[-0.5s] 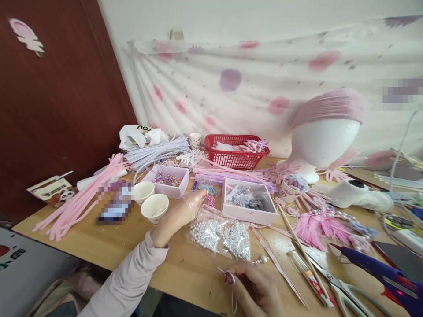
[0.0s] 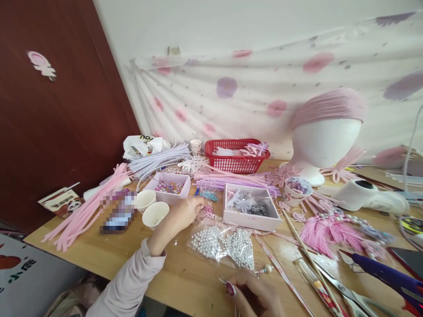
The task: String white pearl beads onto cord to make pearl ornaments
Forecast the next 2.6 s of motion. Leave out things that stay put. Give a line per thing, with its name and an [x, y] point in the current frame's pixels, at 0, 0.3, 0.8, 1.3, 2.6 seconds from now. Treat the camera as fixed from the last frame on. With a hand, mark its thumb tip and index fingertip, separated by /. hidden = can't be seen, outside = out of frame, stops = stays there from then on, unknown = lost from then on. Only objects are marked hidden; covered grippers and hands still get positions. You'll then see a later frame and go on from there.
thin white beading cord: [235, 297] [235, 295] [236, 291] [221, 287] [225, 304]
small pearl bead: hidden hidden [200, 245] [212, 271] [217, 289]
left hand: [197, 208]/[204, 211] [201, 203]/[207, 205] [201, 244]/[203, 253] [212, 271]/[214, 270] [219, 292]/[213, 288]

